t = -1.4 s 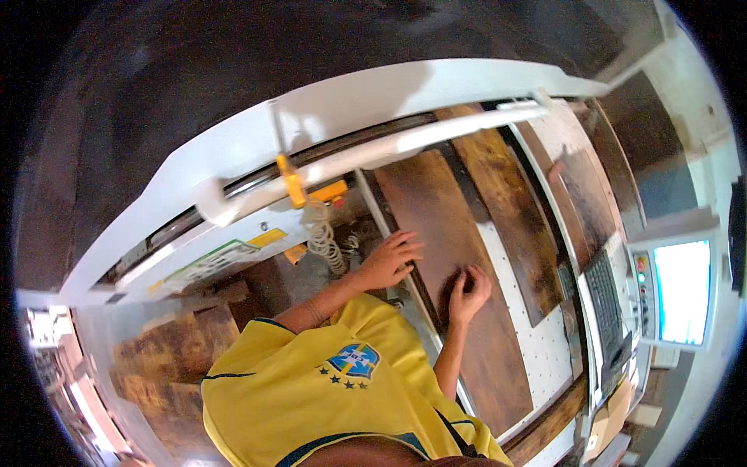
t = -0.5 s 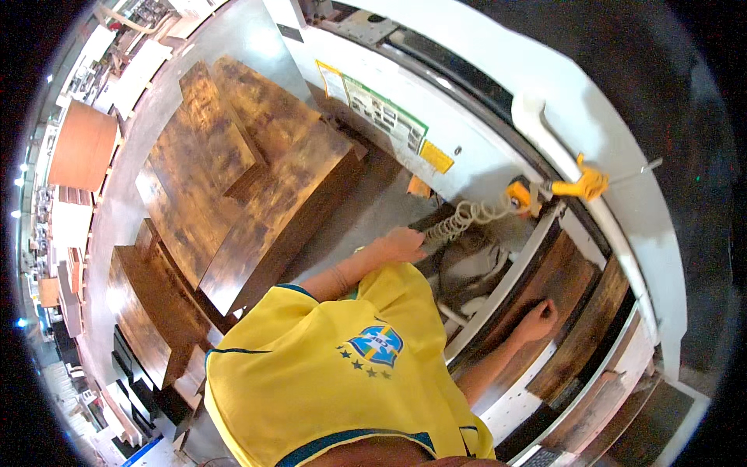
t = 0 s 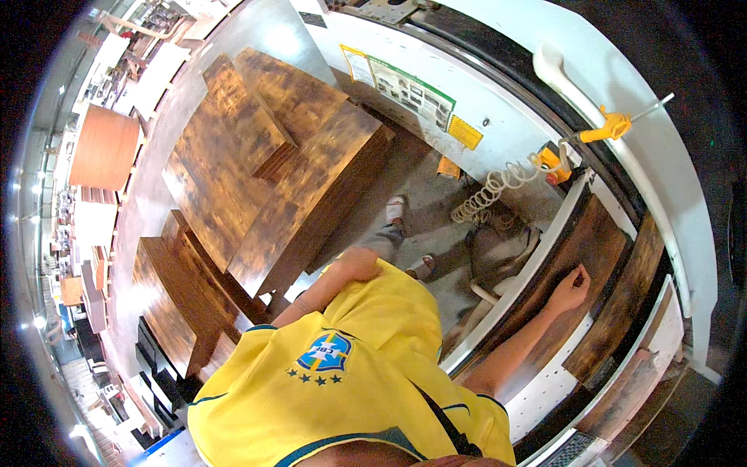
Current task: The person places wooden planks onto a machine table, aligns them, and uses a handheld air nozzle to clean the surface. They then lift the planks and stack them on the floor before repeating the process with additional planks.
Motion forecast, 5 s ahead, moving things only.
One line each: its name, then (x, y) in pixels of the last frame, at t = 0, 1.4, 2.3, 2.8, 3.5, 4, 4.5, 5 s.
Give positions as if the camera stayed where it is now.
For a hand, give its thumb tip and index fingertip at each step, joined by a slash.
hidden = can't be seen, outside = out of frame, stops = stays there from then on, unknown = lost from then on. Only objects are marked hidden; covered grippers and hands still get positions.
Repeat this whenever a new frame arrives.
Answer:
long brown wood-grain plank: (247, 114) (245, 111) (244, 126) (265, 141) (274, 141) (300, 177) (367, 280) (402, 409)
left hand: (380, 272)/(372, 261) (269, 159)/(273, 177) (306, 202)/(310, 208) (309, 221)/(314, 228) (236, 147)/(246, 155) (253, 170)/(266, 174) (300, 203)/(321, 208) (410, 250)/(425, 257)
right hand: (579, 269)/(582, 266) (295, 146)/(308, 137) (318, 199)/(334, 195) (374, 192)/(381, 206) (354, 193)/(373, 215) (382, 245)/(402, 257) (420, 369)/(440, 376) (378, 451)/(380, 458)

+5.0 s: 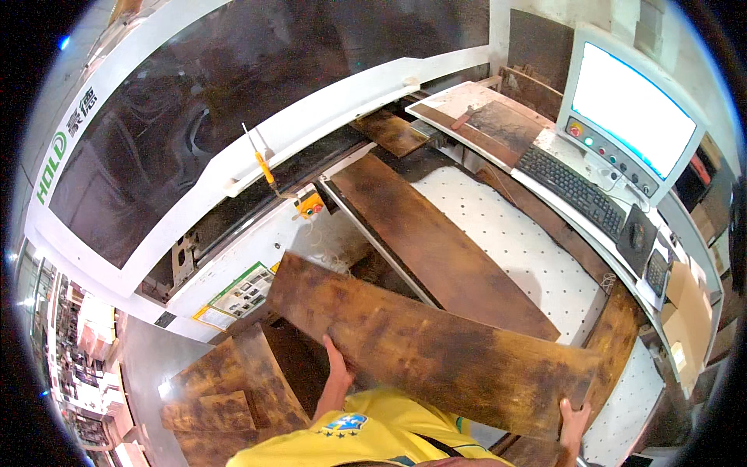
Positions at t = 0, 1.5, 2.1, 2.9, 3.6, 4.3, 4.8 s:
long brown wood-grain plank: (426, 353) (433, 271) (416, 228) (415, 224) (419, 224) (434, 245) (440, 250)
left hand: (326, 334)/(348, 330) (343, 184)/(327, 185) (343, 173)/(334, 180) (343, 172)/(329, 181) (384, 219)/(375, 213) (473, 328)/(468, 351) (473, 349)/(481, 355)
right hand: (564, 398)/(585, 395) (605, 358)/(618, 359) (563, 370)/(555, 395) (561, 360)/(555, 385) (554, 307)/(564, 306) (537, 300)/(545, 311) (535, 300)/(545, 299)

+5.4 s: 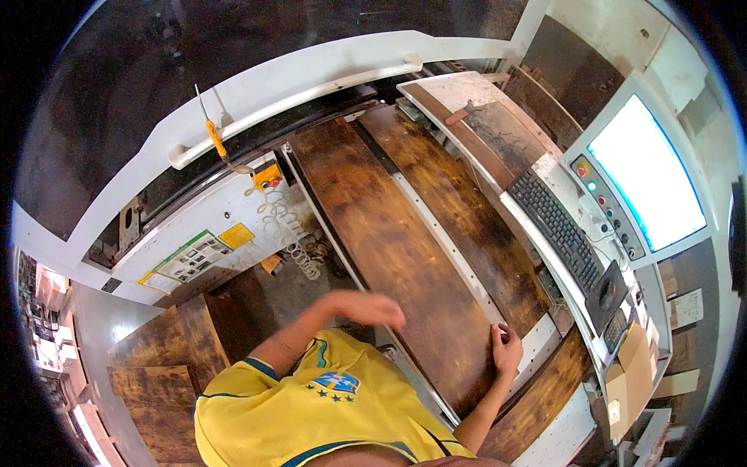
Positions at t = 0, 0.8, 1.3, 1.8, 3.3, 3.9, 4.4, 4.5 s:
long brown wood-grain plank: (463, 210) (463, 210) (463, 210) (463, 210) (463, 210) (451, 198) (445, 205) (443, 207)
yellow air blow gun with coiled hose: (216, 138) (216, 129) (357, 154) (435, 234) (197, 131) (209, 140) stops
left hand: (399, 321)/(398, 321) (224, 129)/(214, 131) (359, 155)/(347, 157) (437, 239)/(425, 241) (204, 130)/(193, 139) (376, 130)/(369, 122) (374, 130)/(361, 119) (375, 129)/(361, 120)
right hand: (495, 328)/(504, 328) (496, 329)/(504, 328) (499, 329)/(505, 330) (502, 329)/(509, 329) (514, 329)/(516, 333) (513, 331)/(523, 337) (515, 336)/(527, 345) (517, 335)/(528, 349)

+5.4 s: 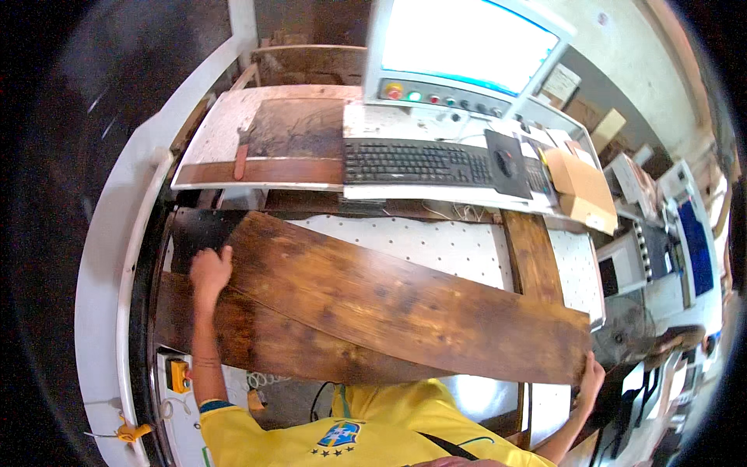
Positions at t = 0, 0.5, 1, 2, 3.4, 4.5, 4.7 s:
long brown wood-grain plank: (286, 344) (286, 344) (286, 344) (286, 344) (291, 339) (282, 241) (282, 244)
long brown wood-grain plank: (409, 311) (497, 371) (526, 358) (551, 301) stops
left hand: (229, 249)/(212, 259) (460, 261)/(431, 254) (523, 268)/(515, 260) (332, 386)/(322, 377) (237, 354)/(247, 351) (232, 264)/(217, 274) (237, 271)/(211, 274)
right hand: (591, 354)/(585, 373) outside outside (530, 357)/(535, 349) (452, 382)/(458, 371) (418, 275)/(429, 251) (416, 282)/(416, 253)

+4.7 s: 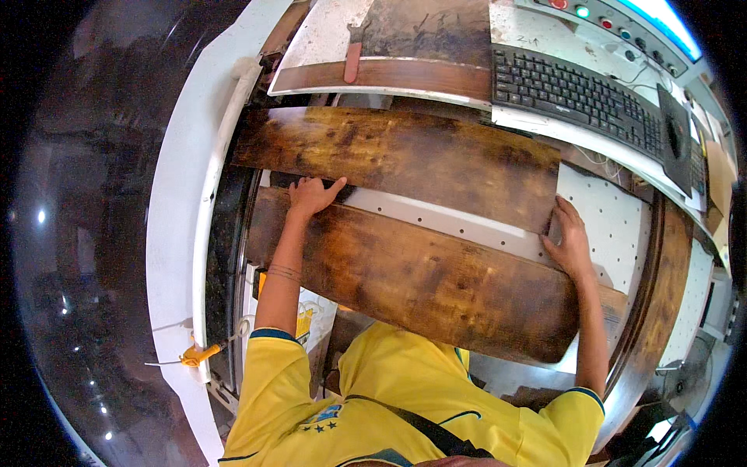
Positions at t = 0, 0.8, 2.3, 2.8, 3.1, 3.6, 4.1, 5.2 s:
long brown wood-grain plank: (403, 158) (392, 159) (393, 141) (283, 168) stops
yellow air blow gun with coiled hose: (198, 354) (198, 354) (198, 354) (198, 354) (198, 351) (324, 298) (270, 314) (338, 371)
left hand: (346, 184)/(316, 184) (325, 178)/(301, 166) (374, 186)/(362, 186) (168, 355)/(154, 367) (199, 337)/(192, 334) (326, 299)/(323, 296) (280, 309)/(281, 313) (355, 381)/(341, 383)
right hand: (547, 239)/(557, 205) (528, 227)/(531, 189) (525, 216)/(534, 177) (557, 273)/(571, 260) (565, 262)/(571, 251) (562, 258)/(565, 251) stops

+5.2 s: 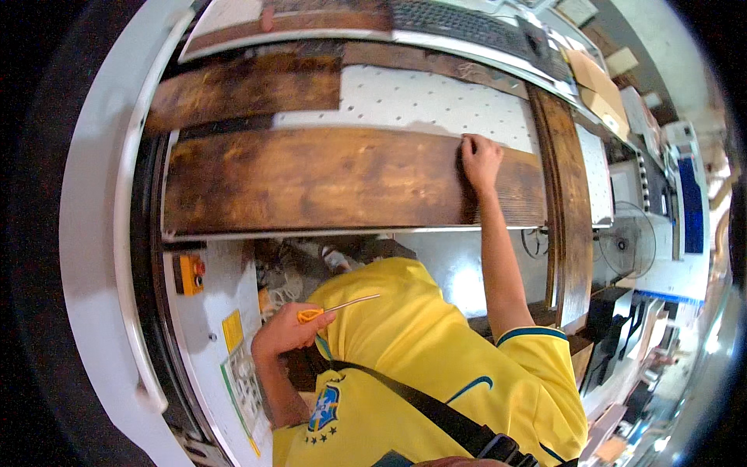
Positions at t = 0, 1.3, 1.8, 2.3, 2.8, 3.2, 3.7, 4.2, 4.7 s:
yellow air blow gun with coiled hose: (309, 315) (573, 154) (567, 139) outside (425, 97) (440, 85) (353, 85) (217, 263) hidden
left hand: (333, 317)/(317, 334) (597, 165)/(574, 162) (589, 148)/(567, 157) outside (442, 64)/(436, 84) (465, 61)/(459, 76) (357, 48)/(360, 63) (180, 251)/(195, 239) (365, 351)/(376, 353)
right hand: (467, 140)/(467, 138) (414, 158)/(420, 143) (432, 161)/(435, 139) (436, 156)/(441, 140) (443, 158)/(448, 141) stops

